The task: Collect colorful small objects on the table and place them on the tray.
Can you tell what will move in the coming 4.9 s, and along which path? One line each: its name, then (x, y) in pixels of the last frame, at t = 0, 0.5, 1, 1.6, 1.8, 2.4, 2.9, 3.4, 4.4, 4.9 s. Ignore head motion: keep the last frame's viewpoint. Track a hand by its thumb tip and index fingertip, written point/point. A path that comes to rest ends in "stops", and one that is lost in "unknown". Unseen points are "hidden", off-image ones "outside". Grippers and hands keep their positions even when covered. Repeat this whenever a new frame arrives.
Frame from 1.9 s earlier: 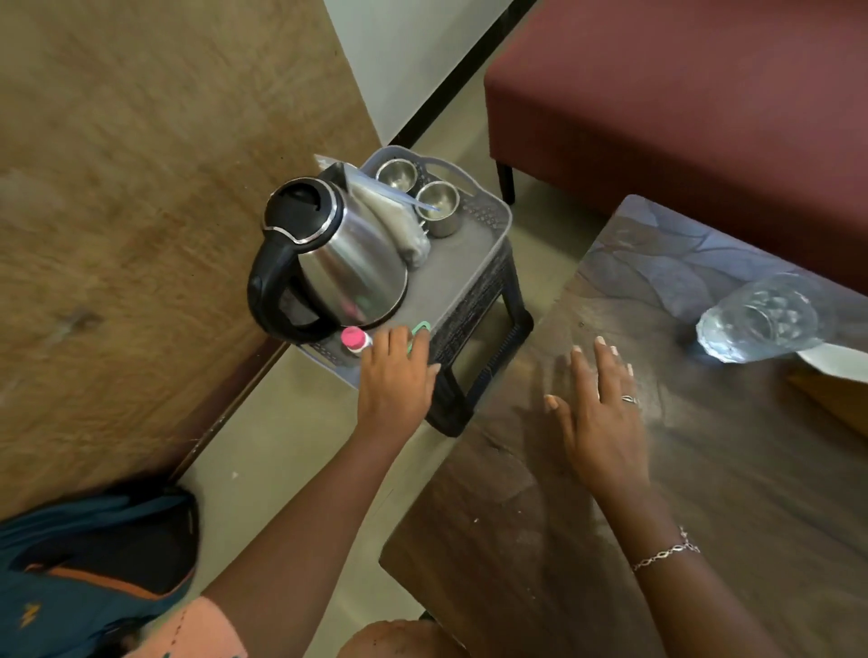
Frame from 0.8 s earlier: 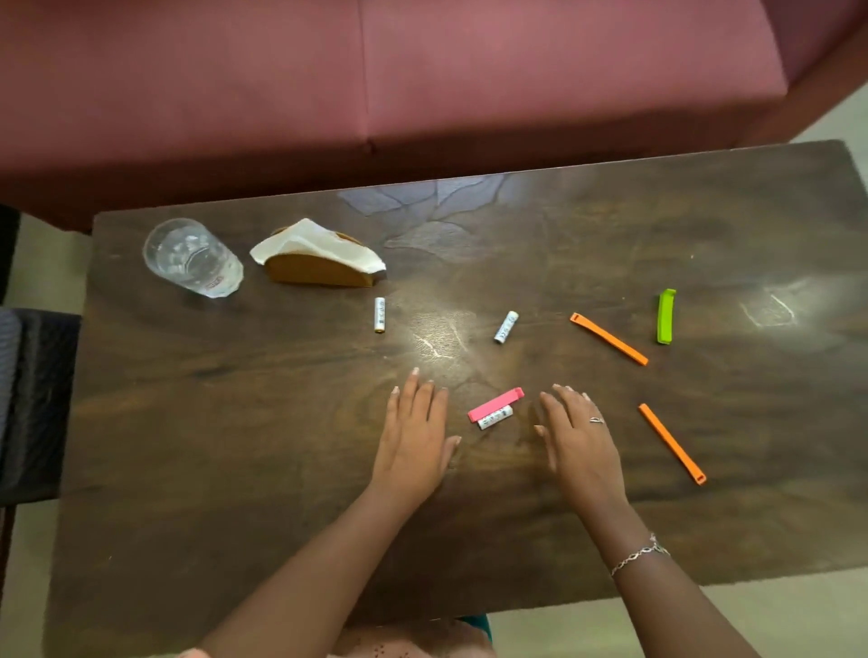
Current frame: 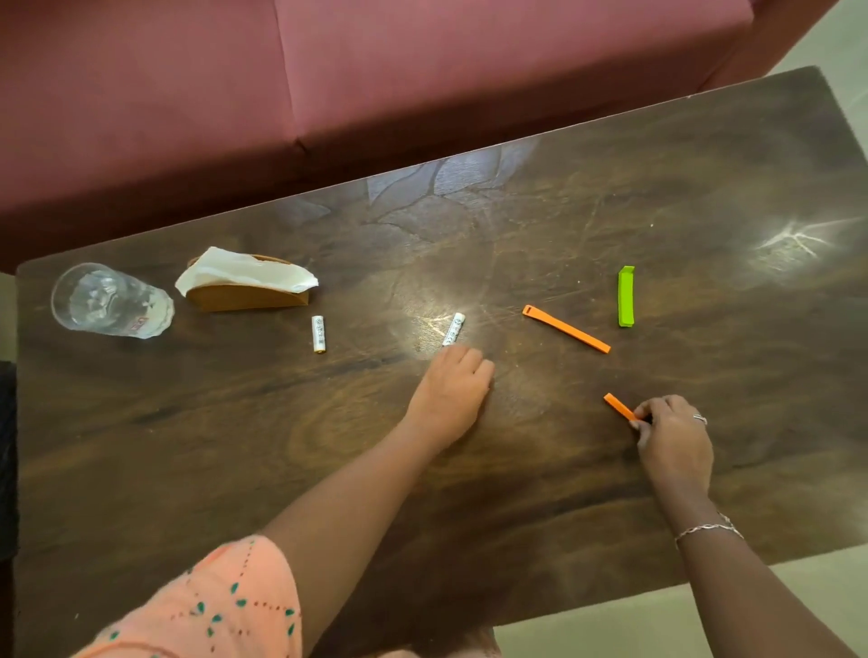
long orange bag clip: (567, 330) (577, 336) (487, 315) (79, 400) outside outside outside outside stops
long orange bag clip: (635, 419) (639, 438) (567, 413) (111, 440) outside outside outside outside outside outside
left hand: (472, 390)/(476, 386) (551, 323)/(553, 326) (457, 326)/(454, 329) (66, 434)/(60, 436) outside outside outside outside outside outside
right hand: (642, 426)/(639, 421) (666, 451)/(648, 442) (594, 430)/(577, 412) (161, 427)/(174, 420) (47, 452)/(42, 448) outside outside outside outside outside

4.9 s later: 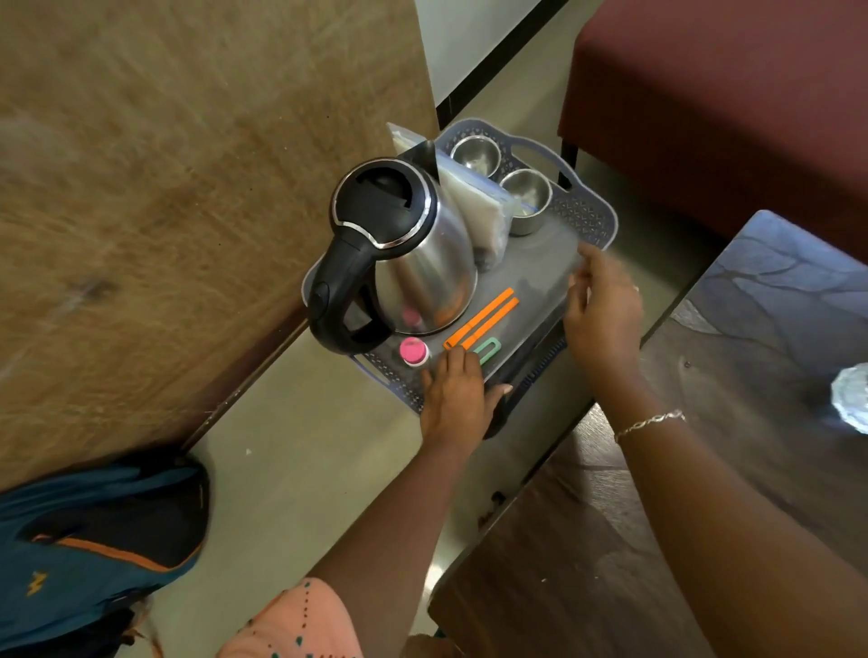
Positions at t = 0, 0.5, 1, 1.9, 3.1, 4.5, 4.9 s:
pink bag clip: outside outside outside outside outside (570, 351) (546, 325)
lime green bag clip: outside outside outside outside outside (670, 442) (632, 437)
left hand: (506, 381)/(471, 362) (633, 488)/(588, 412) outside outside outside (544, 354)/(550, 354) (519, 286)/(523, 257)
right hand: (577, 284)/(586, 250) (686, 471)/(729, 416) outside outside outside (698, 466)/(717, 469) (652, 456)/(667, 460)

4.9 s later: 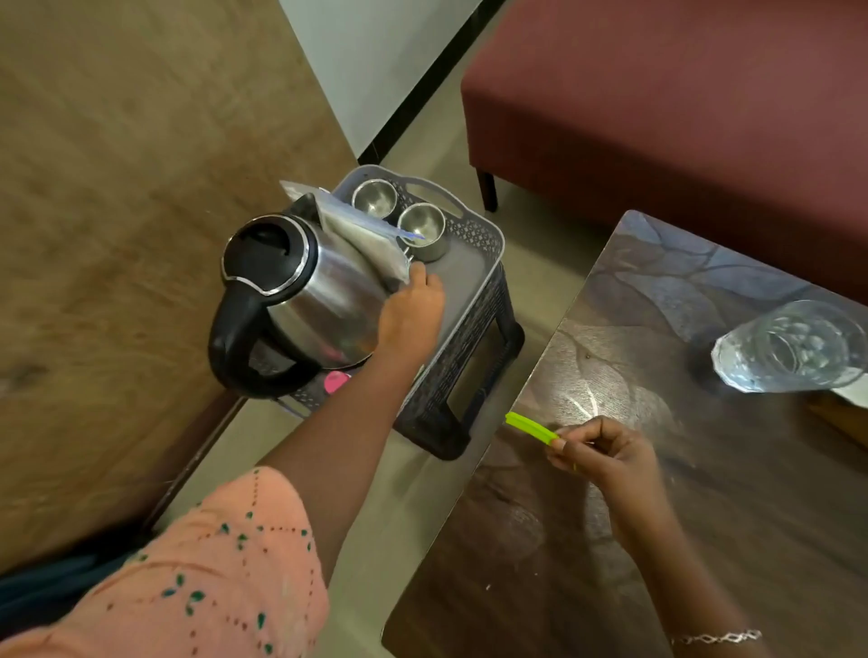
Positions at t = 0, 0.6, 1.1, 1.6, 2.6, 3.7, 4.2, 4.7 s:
pink bag clip: (445, 341) (436, 322) (422, 315) (411, 310) stops
lime green bag clip: (537, 431) (565, 400) (444, 269) (425, 298) (426, 305) stops
white battery: hidden hidden hidden hidden hidden outside outside (759, 548)
white battery: outside outside outside outside outside hidden outside (605, 438)
left hand: (422, 309)/(423, 283) (420, 306)/(430, 299) (420, 332)/(430, 321) (411, 349)/(432, 324) (608, 505)/(576, 442) outside outside (594, 435)/(599, 417)
right hand: (554, 446)/(563, 447) (574, 416)/(568, 396) (453, 274)/(455, 271) (444, 296)/(443, 288) (678, 495)/(712, 446) outside outside (743, 547)/(744, 543)

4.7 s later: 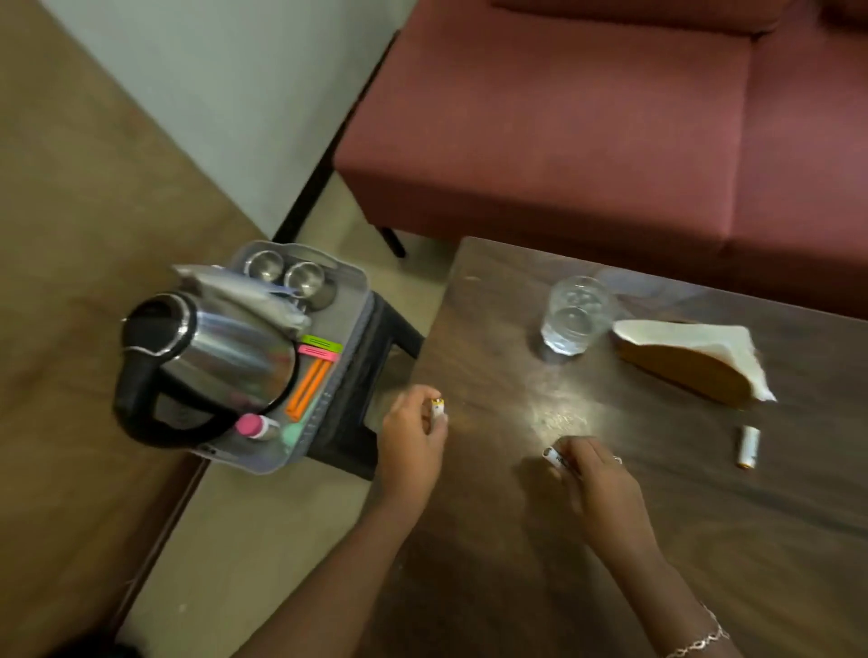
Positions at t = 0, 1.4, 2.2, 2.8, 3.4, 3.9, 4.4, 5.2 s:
white battery: (557, 460) (324, 319) (330, 333) stops
white battery: (437, 407) (327, 339) stops
white battery: (749, 446) (749, 446) (749, 446) (749, 446) (749, 446) (749, 446) (672, 430) (538, 401)
white battery: outside outside outside outside outside outside outside (658, 468)
left hand: (430, 406)/(430, 392) (314, 352)/(313, 352) (317, 347)/(306, 338) (351, 353)/(339, 333) (627, 508)/(608, 441) (757, 472)/(804, 453) (705, 484)/(736, 483) (509, 409)/(535, 390)
right hand: (550, 463)/(549, 459) (337, 316)/(337, 310) (346, 311)/(331, 303) (388, 340)/(381, 307) (704, 505)/(696, 462) outside outside (660, 494)/(668, 478)

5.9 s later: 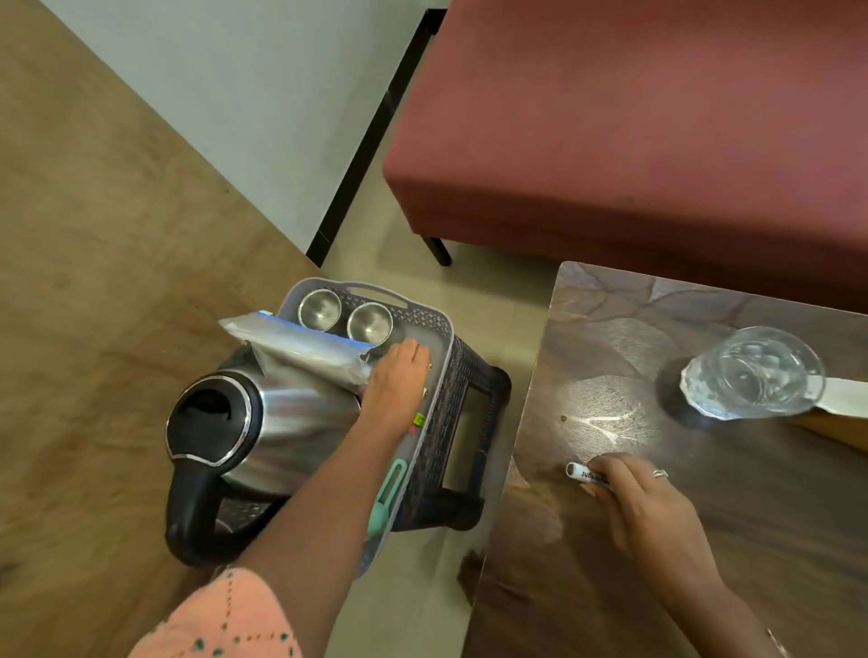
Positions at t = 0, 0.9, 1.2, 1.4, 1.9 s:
white battery: (586, 473) (458, 354) (399, 359) stops
left hand: (401, 380)/(419, 368) (427, 401)/(399, 365) (425, 401)/(392, 363) (420, 401)/(391, 365) (409, 396)/(385, 363)
right hand: (585, 481)/(595, 473) (459, 360)/(467, 354) (412, 353)/(416, 349) (417, 358)/(415, 355) (425, 366)/(414, 352)

